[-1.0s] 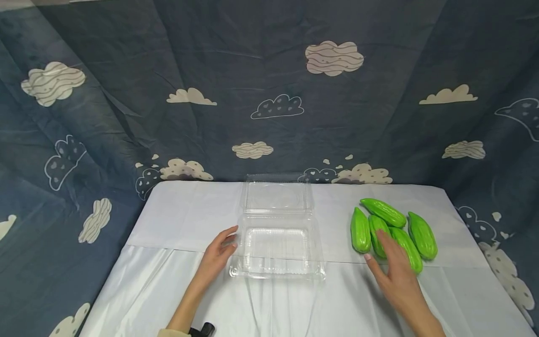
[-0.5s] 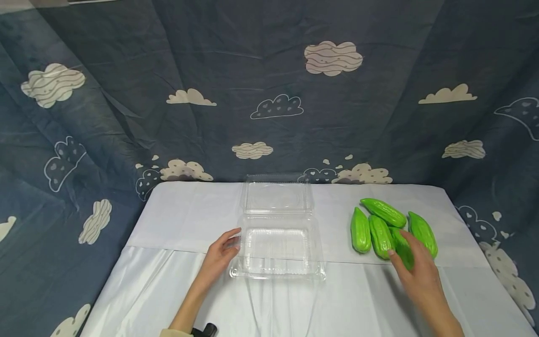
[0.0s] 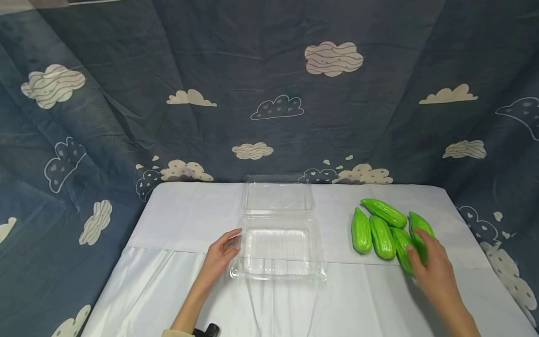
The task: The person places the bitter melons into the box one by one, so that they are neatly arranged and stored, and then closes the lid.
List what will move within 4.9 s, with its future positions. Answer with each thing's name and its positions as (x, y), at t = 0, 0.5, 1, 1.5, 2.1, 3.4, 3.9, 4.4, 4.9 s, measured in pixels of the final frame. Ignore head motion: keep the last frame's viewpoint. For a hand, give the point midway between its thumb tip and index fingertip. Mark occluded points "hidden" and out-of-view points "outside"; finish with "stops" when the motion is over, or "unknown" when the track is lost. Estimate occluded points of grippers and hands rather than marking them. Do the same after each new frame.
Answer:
green bitter melon: (423, 235) (423, 235) (423, 235) (423, 235) (421, 233) (433, 231) (432, 228) (424, 231) (412, 231)
right hand: (418, 235) (428, 231) (434, 227) (435, 228) (433, 228) (443, 227) (442, 225) (436, 228) (424, 227)

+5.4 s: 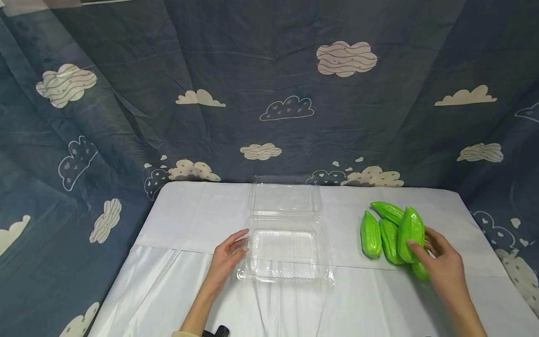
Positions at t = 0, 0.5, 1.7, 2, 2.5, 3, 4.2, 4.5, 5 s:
green bitter melon: (411, 235) (398, 236) (363, 235) (356, 234) (343, 234) (331, 238) (302, 246) (295, 248) (285, 248)
right hand: (423, 231) (410, 231) (375, 230) (369, 229) (355, 229) (341, 232) (310, 239) (303, 240) (294, 241)

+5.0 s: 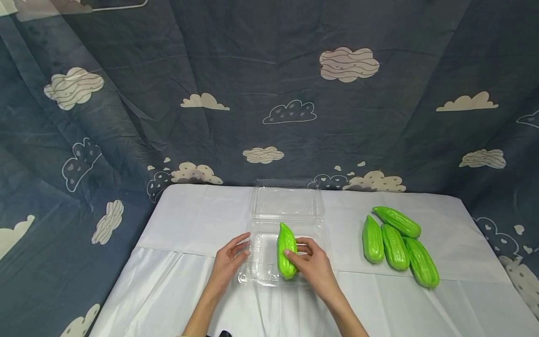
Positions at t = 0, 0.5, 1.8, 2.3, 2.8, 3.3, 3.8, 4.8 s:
green bitter melon: (286, 251) (279, 249) (266, 251) stops
right hand: (296, 244) (289, 243) (277, 246) (273, 247) (273, 245) (274, 245) (277, 245) (290, 243)

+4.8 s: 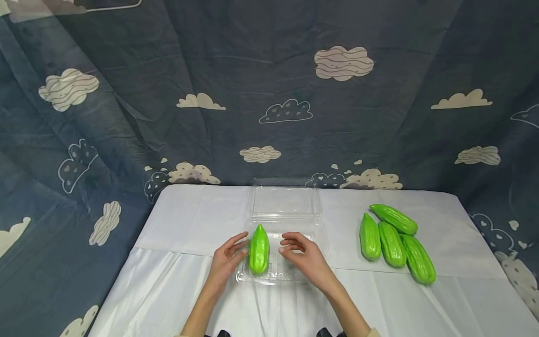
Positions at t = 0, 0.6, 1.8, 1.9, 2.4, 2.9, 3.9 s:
right hand: (288, 242) (305, 241) (352, 249) (356, 250) (378, 253) (402, 252) (423, 246)

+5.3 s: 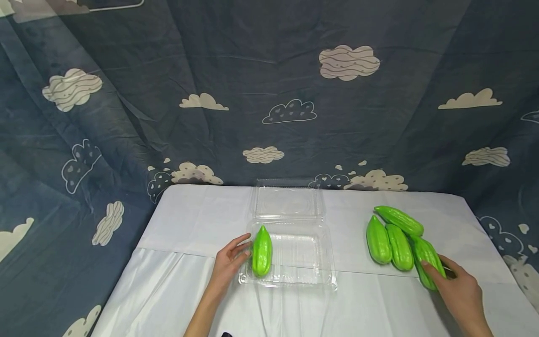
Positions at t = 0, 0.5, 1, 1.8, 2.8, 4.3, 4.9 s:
green bitter melon: (429, 263) (431, 263) (425, 256) (398, 246) (368, 241) (317, 246) (302, 246)
right hand: (440, 257) (443, 257) (437, 251) (410, 242) (380, 237) (329, 241) (314, 241)

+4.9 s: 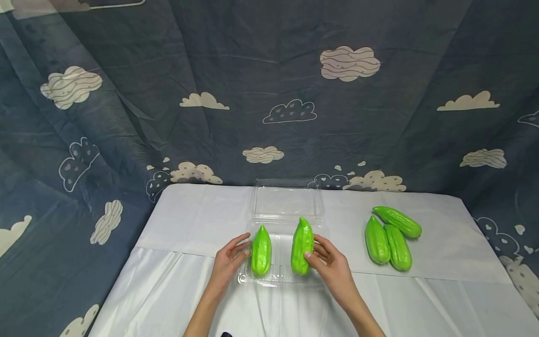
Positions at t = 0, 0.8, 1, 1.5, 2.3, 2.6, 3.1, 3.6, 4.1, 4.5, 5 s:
green bitter melon: (302, 246) (291, 246) (288, 246) (284, 247) (279, 252) (279, 252) (280, 252) stops
right hand: (314, 241) (301, 240) (299, 241) (294, 241) (290, 245) stops

